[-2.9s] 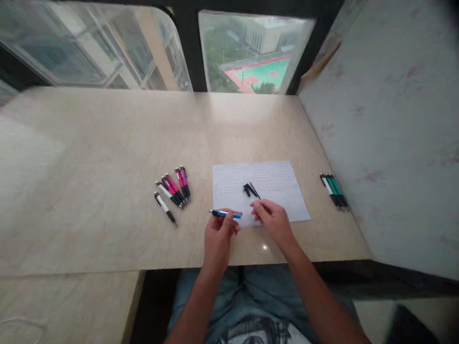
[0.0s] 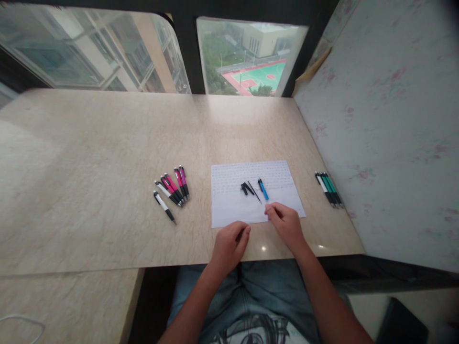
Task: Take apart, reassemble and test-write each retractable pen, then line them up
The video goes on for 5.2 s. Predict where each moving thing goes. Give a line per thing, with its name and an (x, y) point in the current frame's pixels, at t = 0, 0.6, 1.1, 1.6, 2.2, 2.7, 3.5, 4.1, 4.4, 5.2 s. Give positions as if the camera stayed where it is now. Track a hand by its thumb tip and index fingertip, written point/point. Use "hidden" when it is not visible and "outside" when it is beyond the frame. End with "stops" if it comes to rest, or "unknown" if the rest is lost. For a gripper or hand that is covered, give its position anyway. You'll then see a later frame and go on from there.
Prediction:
blue pen body: (263, 189) (264, 187) (232, 210) (230, 209) (229, 207) (233, 209) (224, 207) (218, 206) (225, 207) (221, 207)
thin ink refill: (255, 191) (255, 191) (255, 191) (255, 191) (255, 191) (255, 191) (257, 189) (248, 212) (246, 210) (242, 209)
left hand: (249, 230)/(251, 238) (247, 227)/(249, 234) (234, 211)/(235, 210) (232, 210)/(233, 209) (231, 208)/(230, 207) (233, 209)/(234, 209) (225, 206)/(226, 207) (220, 206)/(220, 205) (228, 208)/(227, 208) (221, 207)/(223, 208)
right hand: (267, 207)/(266, 218) (270, 197)/(271, 200) (255, 210)/(253, 211) (261, 190)/(257, 190) (249, 215)/(246, 215) (249, 211)/(247, 214) (267, 200)/(265, 203) (265, 216)/(262, 218) (260, 213)/(255, 214) (263, 192)/(255, 186)

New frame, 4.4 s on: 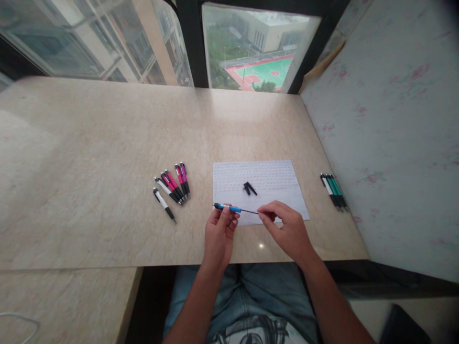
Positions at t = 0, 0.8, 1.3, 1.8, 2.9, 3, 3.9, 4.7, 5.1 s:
blue pen body: (227, 207) (223, 207) (222, 206) (222, 206) (220, 206) (221, 206) (223, 207) (216, 206) (216, 206)
thin ink refill: (250, 211) (245, 209) (244, 209) (244, 210) (243, 204) (243, 204) (245, 208) (237, 205) (238, 205)
black lower barrel tube: (252, 188) (252, 188) (252, 188) (252, 188) (252, 188) (252, 188) (252, 188) (258, 197) (260, 206)
small metal spring: hidden hidden (253, 186) (254, 185) (256, 204) (254, 204) (250, 209) (244, 205) (244, 205)
left hand: (230, 209)/(229, 207) (223, 207)/(225, 207) (222, 207)/(223, 206) (222, 206)/(223, 206) (221, 206)/(221, 207) (221, 206)/(221, 207) (224, 208)/(223, 207) (217, 206)/(217, 207) (217, 207)/(217, 207)
right hand: (263, 215)/(258, 215) (266, 192)/(258, 186) (258, 188)/(251, 186) (258, 188)/(253, 186) (259, 207)/(262, 207) (257, 208)/(261, 207) (256, 210)/(253, 203) (267, 204)/(266, 202) (271, 209)/(268, 207)

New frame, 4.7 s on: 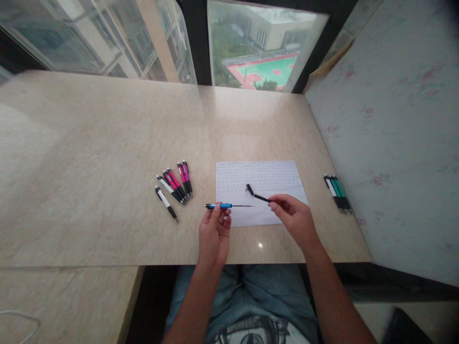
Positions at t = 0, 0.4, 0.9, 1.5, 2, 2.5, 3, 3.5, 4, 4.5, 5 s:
blue pen body: (219, 205) (220, 206) (229, 209) (233, 209) (233, 209) (232, 210) (231, 210) (223, 208) (214, 207) (215, 207) (223, 208)
black lower barrel tube: (262, 198) (264, 207) (252, 209) (254, 211) (254, 213) (253, 212) (251, 212) (247, 208) (238, 204) (239, 205) hidden
black rubber grip sleeve: (250, 190) (250, 190) (250, 190) (250, 190) (250, 190) (250, 190) (250, 190) (250, 190) (259, 186) (257, 204) (248, 207)
left hand: (220, 206)/(220, 207) (221, 207)/(221, 207) (232, 209)/(230, 208) (236, 211)/(234, 209) (235, 211)/(233, 209) (235, 211)/(232, 209) (234, 212)/(233, 209) (226, 210)/(224, 208) (217, 208)/(215, 207) (217, 208)/(216, 206) (226, 211)/(223, 208)
right hand: (271, 205)/(270, 202) (276, 210)/(272, 208) (262, 212)/(259, 211) (261, 212)/(261, 206) (260, 210)/(263, 224) (257, 214)/(259, 216) (257, 211)/(259, 218) (264, 191)/(258, 199) (263, 191)/(262, 191) (265, 206)/(263, 205) (254, 210)/(254, 208)

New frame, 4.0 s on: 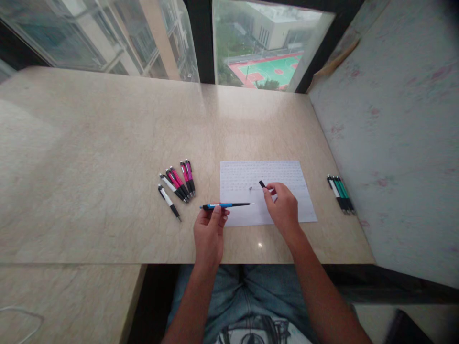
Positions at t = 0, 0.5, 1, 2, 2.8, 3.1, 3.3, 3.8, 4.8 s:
blue pen body: (217, 206) (218, 206) (226, 208) (219, 206) (225, 208) stops
black rubber grip sleeve: (263, 185) (261, 204) (252, 207) (241, 204) (247, 205) (247, 206) (247, 206) (247, 207) (248, 210)
silver pen tip cone: (250, 189) (250, 189) (250, 189) (257, 203) (258, 205) (258, 206) (258, 206) (257, 207) (257, 210)
left hand: (220, 207)/(219, 206) (221, 207)/(219, 206) (229, 210)/(227, 207) (221, 208)/(220, 206) (227, 209)/(224, 207) stops
right hand: (266, 190)/(265, 191) (269, 205)/(267, 205) (258, 209)/(257, 208) (260, 204)/(258, 203) (259, 208)/(257, 206) (260, 209)/(257, 207) (260, 207)/(257, 206) (258, 209)/(256, 212) (259, 207)/(262, 222)

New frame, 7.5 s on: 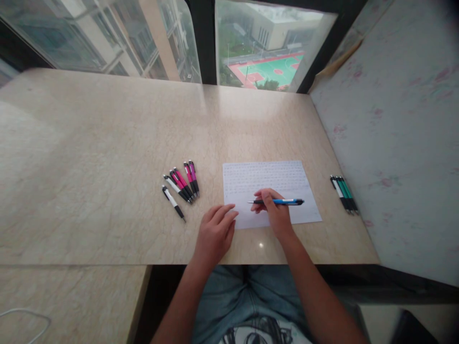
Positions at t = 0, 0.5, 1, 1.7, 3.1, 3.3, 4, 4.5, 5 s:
blue pen body: (285, 202) (249, 199) (244, 199) (258, 196) (281, 190) (279, 187) (320, 193) (337, 185) (337, 188)
black rubber grip sleeve: (259, 202) (236, 196) (233, 196) (237, 191) (271, 210) (286, 209) (327, 206) (342, 198) (342, 200)
silver pen tip cone: (251, 203) hidden hidden (232, 191) (267, 219) hidden hidden hidden hidden
left hand: (233, 223)/(241, 215) (236, 226)/(240, 216) (237, 227)/(240, 218) (236, 225)/(239, 216) (243, 222)/(248, 214) stops
right hand: (264, 192)/(257, 198) (233, 190)/(238, 204) (230, 191)/(236, 205) (245, 186)/(243, 195) (267, 197)/(281, 180) (275, 196)/(274, 192) (319, 201)/(320, 200) (337, 196)/(336, 194) (330, 196)/(330, 192)

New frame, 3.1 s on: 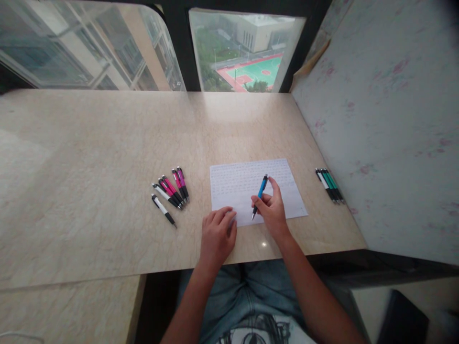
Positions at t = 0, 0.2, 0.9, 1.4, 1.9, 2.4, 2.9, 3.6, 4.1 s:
blue pen body: (263, 188) (261, 186) (303, 187) (319, 178) stops
black rubber grip sleeve: (255, 208) (270, 206) (312, 199) (326, 190) (326, 192) stops
silver pen tip cone: (252, 217) hidden hidden hidden hidden (328, 202) stops
white pen with black grip: (164, 210) (164, 210) (164, 210) (164, 210) (164, 210) (162, 209) (175, 207) (226, 214) (223, 213)
left hand: (234, 223)/(238, 215) (233, 222)/(237, 216) (233, 221)/(237, 215) (232, 222)/(236, 215) (233, 223)/(237, 217) (170, 212)/(162, 210) (183, 213)/(180, 206) (233, 215)/(229, 209) (228, 213)/(226, 211)
right hand: (253, 196)/(267, 179) (261, 194)/(261, 191) (306, 195)/(307, 194) (323, 188)/(323, 187) (316, 189)/(316, 185) (273, 203)/(270, 202) (267, 206)/(264, 205) (250, 206)/(254, 223) (245, 215)/(243, 213)

